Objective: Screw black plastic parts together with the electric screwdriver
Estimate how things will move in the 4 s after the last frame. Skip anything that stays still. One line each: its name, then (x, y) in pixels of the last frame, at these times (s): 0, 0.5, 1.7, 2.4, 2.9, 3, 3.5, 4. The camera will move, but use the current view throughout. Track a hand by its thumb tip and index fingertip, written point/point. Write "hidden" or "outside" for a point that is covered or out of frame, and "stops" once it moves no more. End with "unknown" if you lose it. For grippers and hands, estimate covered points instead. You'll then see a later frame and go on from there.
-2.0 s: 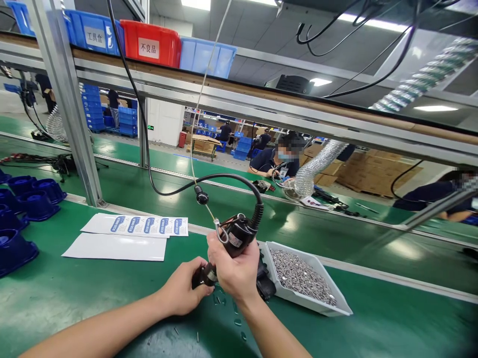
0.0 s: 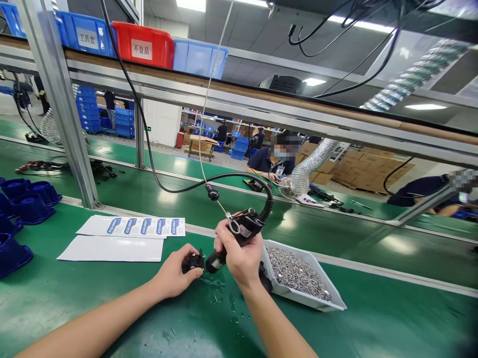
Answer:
black electric screwdriver: (233, 239) (227, 234) (316, 237) (428, 270) (298, 248) (267, 246) (229, 240) (216, 238)
black plastic part: (265, 283) (265, 283) (265, 283) (271, 300) (195, 285) (195, 288) (195, 282) (195, 283)
left hand: (202, 270)/(199, 260) (202, 271)/(199, 262) (197, 269)/(197, 245) (259, 309)/(262, 289) (191, 298)/(198, 265) (198, 301)/(198, 262) (192, 299)/(197, 277) (192, 299)/(197, 281)
right hand: (221, 223)/(229, 225) (212, 222)/(219, 224) (301, 211)/(304, 218) (400, 232)/(405, 241) (279, 226)/(282, 228) (249, 228)/(251, 229) (215, 226)/(220, 230) (198, 225)/(209, 228)

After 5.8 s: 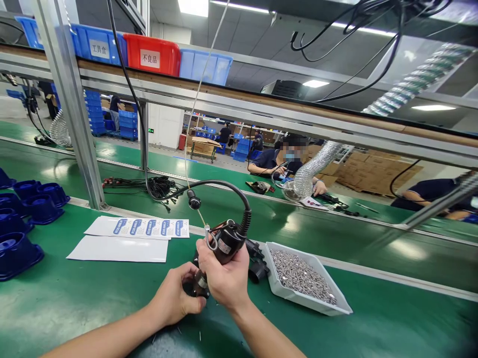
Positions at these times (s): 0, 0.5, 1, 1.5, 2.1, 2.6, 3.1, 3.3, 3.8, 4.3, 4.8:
black electric screwdriver: (218, 255) (216, 243) (212, 239) (222, 247) (229, 254) (230, 258) (250, 260) (244, 251) (234, 237) (218, 239) (218, 239)
left hand: (204, 304)/(204, 282) (202, 303)/(201, 284) (201, 303)/(200, 284) (202, 303)/(199, 285) (196, 297)/(194, 280) (195, 298)/(193, 282) (195, 298)/(193, 282) (201, 303)/(196, 277) (194, 270)/(191, 279) (184, 297)/(185, 284) (191, 287)/(190, 296)
right hand: (200, 239)/(208, 240) (210, 230)/(219, 232) (198, 227)/(209, 228) (202, 229)/(214, 230) (212, 236)/(219, 237) (203, 239)/(212, 241) (211, 232)/(221, 232) (215, 221)/(223, 223) (216, 222)/(226, 206) (209, 246)/(209, 247) (209, 249)/(208, 250)

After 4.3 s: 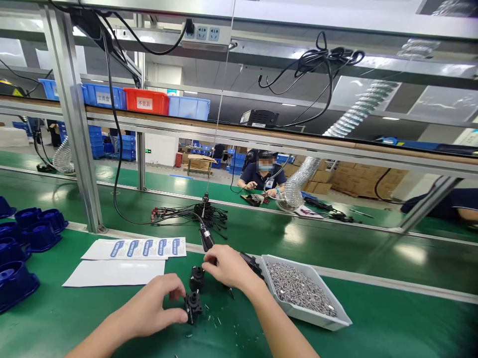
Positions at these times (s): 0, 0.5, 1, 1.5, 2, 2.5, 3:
left hand: (181, 319)/(182, 304) (188, 307)/(187, 317) (180, 297)/(182, 306) (181, 299)/(185, 308) stops
right hand: (205, 263)/(205, 265) (205, 267)/(204, 267) (205, 267)/(206, 272) (206, 266)/(202, 266) (205, 289)/(196, 296) (197, 295)/(189, 302) (196, 298)/(189, 302)

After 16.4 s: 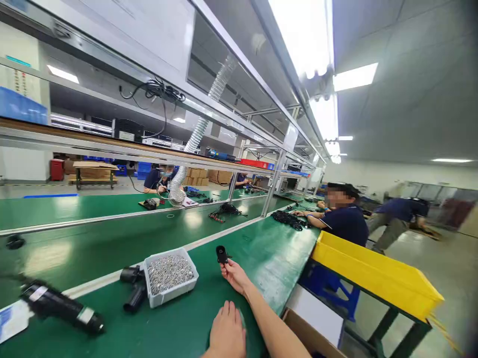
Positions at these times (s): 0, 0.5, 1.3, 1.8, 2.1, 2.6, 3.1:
black electric screwdriver: (63, 307) (63, 307) (51, 297) (67, 303) (44, 293) outside outside
black plastic part: (222, 256) (164, 328) outside outside outside outside outside
left hand: (247, 327)/(239, 306) outside/(124, 332) outside outside outside outside outside
right hand: (221, 256)/(222, 261) (171, 338)/(167, 325) outside/(1, 280) (17, 307)/(33, 298) (41, 258)/(13, 263) outside outside

